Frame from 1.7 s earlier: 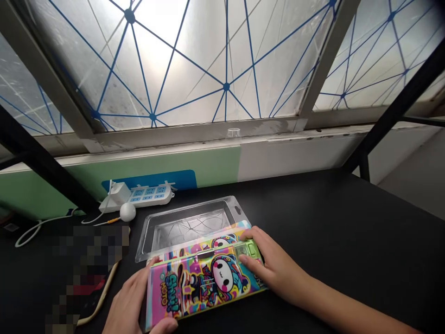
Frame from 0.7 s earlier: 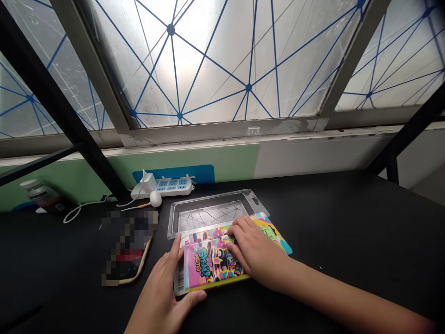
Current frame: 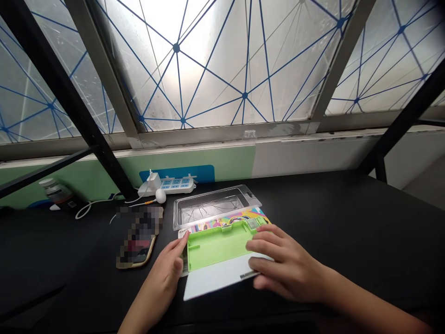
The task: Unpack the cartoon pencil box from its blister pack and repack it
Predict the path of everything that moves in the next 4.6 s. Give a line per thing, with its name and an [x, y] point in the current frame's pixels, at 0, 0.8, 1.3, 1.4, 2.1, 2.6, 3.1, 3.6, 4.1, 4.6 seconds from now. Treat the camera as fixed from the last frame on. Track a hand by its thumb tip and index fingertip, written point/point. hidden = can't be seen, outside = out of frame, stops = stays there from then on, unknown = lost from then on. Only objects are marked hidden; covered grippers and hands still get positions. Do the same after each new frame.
cartoon pencil box: [225, 246] [229, 242] [223, 218] [219, 200] [217, 202] [217, 206] [211, 205] [211, 203] [207, 209] [208, 214]
clear plastic blister tray: [216, 206] [216, 206] [216, 206] [216, 206] [216, 206] [216, 206] [213, 206] [213, 204] [210, 210] [211, 215]
printed cartoon backing card: [222, 224] [222, 224] [222, 224] [222, 224] [222, 224] [222, 224] [225, 241] [235, 247] [266, 239] [276, 224]
left hand: [183, 257]/[188, 234] [184, 270]/[181, 227] [199, 236]/[182, 202] [199, 216]/[184, 190] [199, 214]/[189, 197] [210, 211]/[203, 196] [214, 209]/[207, 196] [213, 206]/[209, 195] [213, 205]/[211, 203] [215, 210]/[213, 208]
right hand: [256, 279]/[249, 265] [270, 244]/[263, 215] [265, 224]/[260, 201] [256, 208]/[253, 190] [246, 205]/[243, 193] [241, 216]/[238, 215] [230, 268]/[217, 228] [232, 235]/[236, 226] [252, 208]/[268, 213] [253, 206]/[256, 209]

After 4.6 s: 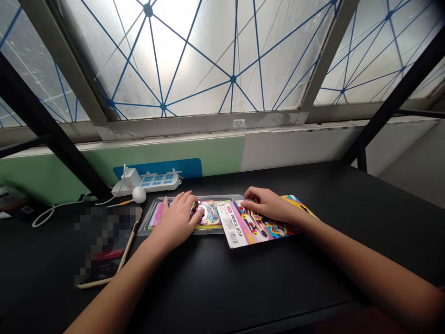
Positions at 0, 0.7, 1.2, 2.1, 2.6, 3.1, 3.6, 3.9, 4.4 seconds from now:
cartoon pencil box: [193, 213] [196, 215] [197, 216] [219, 219] [219, 216] [219, 212] [219, 209] [211, 215] [210, 216]
clear plastic blister tray: [195, 215] [197, 217] [199, 218] [220, 221] [220, 215] [219, 209] [219, 203] [211, 213] [210, 215]
printed cartoon backing card: [268, 221] [282, 211] [272, 215] [275, 215] [227, 220] [224, 220] [220, 219] [213, 234] [213, 235]
left hand: [201, 208]/[199, 206] [202, 210]/[201, 206] [206, 211]/[204, 207] [171, 182]/[186, 188] [172, 184]/[186, 189] [206, 208]/[200, 201] [210, 219]/[203, 217] [214, 228]/[207, 209] [210, 234]/[211, 204]
right hand: [242, 202]/[247, 204] [253, 197]/[259, 199] [247, 198]/[254, 202] [258, 211]/[253, 196] [199, 216]/[208, 206] [232, 208]/[241, 199] [235, 213]/[239, 213] [236, 231]/[224, 224] [231, 232]/[221, 202]

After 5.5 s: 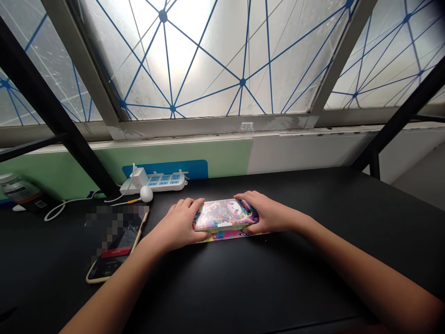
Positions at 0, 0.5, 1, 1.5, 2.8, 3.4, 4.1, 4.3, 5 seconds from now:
cartoon pencil box: [218, 215] [213, 212] [222, 224] hidden hidden hidden [204, 232] [203, 233] [208, 223]
clear plastic blister tray: [218, 214] [224, 207] [231, 217] hidden hidden hidden [195, 233] [195, 237] [203, 221]
printed cartoon backing card: [220, 234] [219, 192] [228, 212] [227, 220] [223, 224] [230, 224] [266, 220] [264, 219] [292, 216]
left hand: [207, 234]/[206, 202] [200, 218]/[198, 185] [200, 227]/[210, 219] [207, 235]/[206, 222] [213, 252]/[213, 208] [213, 251]/[215, 209] [214, 255]/[212, 209] [216, 254]/[217, 212] [219, 245]/[213, 211]
right hand: [248, 230]/[234, 198] [239, 221]/[229, 193] [237, 226]/[228, 215] [231, 229]/[219, 220] [232, 258]/[219, 227] [213, 278]/[198, 227] [260, 259]/[238, 222] [244, 257]/[230, 221] [264, 228]/[245, 213]

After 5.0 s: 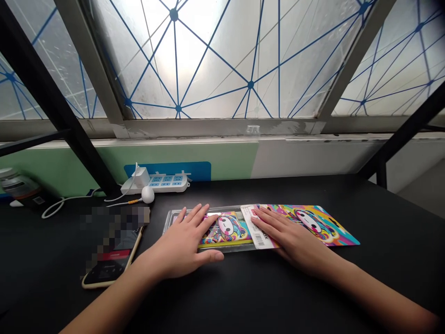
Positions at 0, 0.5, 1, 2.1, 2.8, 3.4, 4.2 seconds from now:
cartoon pencil box: [212, 229] [203, 213] [213, 212] [212, 212] [213, 217] [228, 264] [234, 270]
clear plastic blister tray: [213, 231] [205, 214] [215, 213] stops
printed cartoon backing card: [299, 225] [317, 227] [226, 264] stops
left hand: [223, 253]/[217, 216] [205, 219]/[204, 205] [210, 218]/[213, 206] [201, 215]/[201, 205] [191, 228]/[192, 213] [187, 290]/[186, 246] [187, 296]/[180, 246]
right hand: [270, 237]/[250, 220] [294, 232]/[271, 217] [189, 324]/[184, 284] [232, 216]/[231, 201] [262, 217]/[253, 205] [276, 290]/[265, 251] [287, 259]/[268, 235]

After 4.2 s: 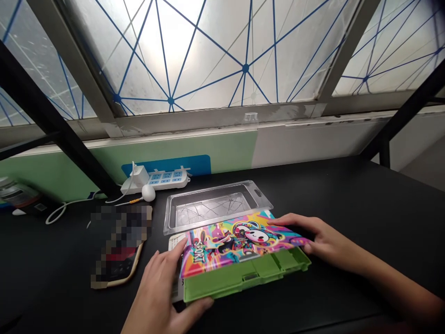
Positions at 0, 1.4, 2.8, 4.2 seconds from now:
cartoon pencil box: [240, 260] [231, 248] [238, 255] [226, 201]
left hand: [196, 288]/[184, 241] [187, 279]/[177, 237] [190, 289]/[183, 242] [201, 222]/[185, 189]
right hand: [293, 246]/[272, 223] [267, 229]/[263, 220] [309, 305]/[271, 239] [274, 210]/[264, 186]

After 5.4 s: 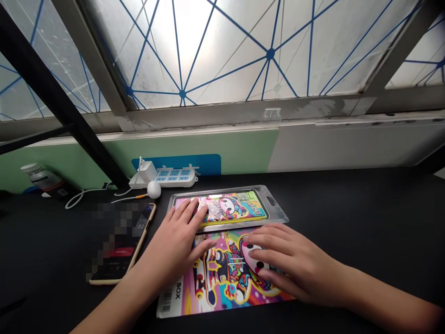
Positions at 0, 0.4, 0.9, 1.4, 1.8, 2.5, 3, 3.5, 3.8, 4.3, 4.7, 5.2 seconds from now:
cartoon pencil box: [219, 209] [220, 208] [214, 204] [210, 215] [203, 226] [206, 225] [207, 226] [229, 238] [236, 230] [228, 231] hidden hidden
clear plastic blister tray: [224, 210] [224, 210] [217, 207] [212, 218] [205, 228] [209, 228] [209, 230] [233, 241] [239, 233] [228, 235] hidden hidden
printed cartoon backing card: [229, 271] [235, 270] [244, 299] [293, 222] [299, 240] [313, 231] [315, 237] [306, 244] [319, 238] [303, 238] [257, 237] [252, 236]
left hand: [212, 239]/[208, 207] [209, 229]/[208, 207] [210, 209]/[207, 195] [214, 217]/[213, 200] [215, 222]/[220, 208] [216, 224]/[222, 207] [219, 225]/[222, 208] [228, 217]/[233, 213] [209, 198]/[212, 192] [184, 191]/[191, 184] [181, 191]/[189, 186] [205, 213]/[196, 188]
right hand: [263, 272]/[244, 257] [251, 278]/[241, 237] [253, 258]/[267, 246] [288, 201]/[300, 208] [270, 215]/[272, 211] [287, 206]/[297, 209] [285, 209]/[298, 213] [278, 214]/[290, 217] [291, 214]/[300, 212] [262, 219]/[260, 200] [207, 217]/[212, 202] [255, 228]/[254, 211]

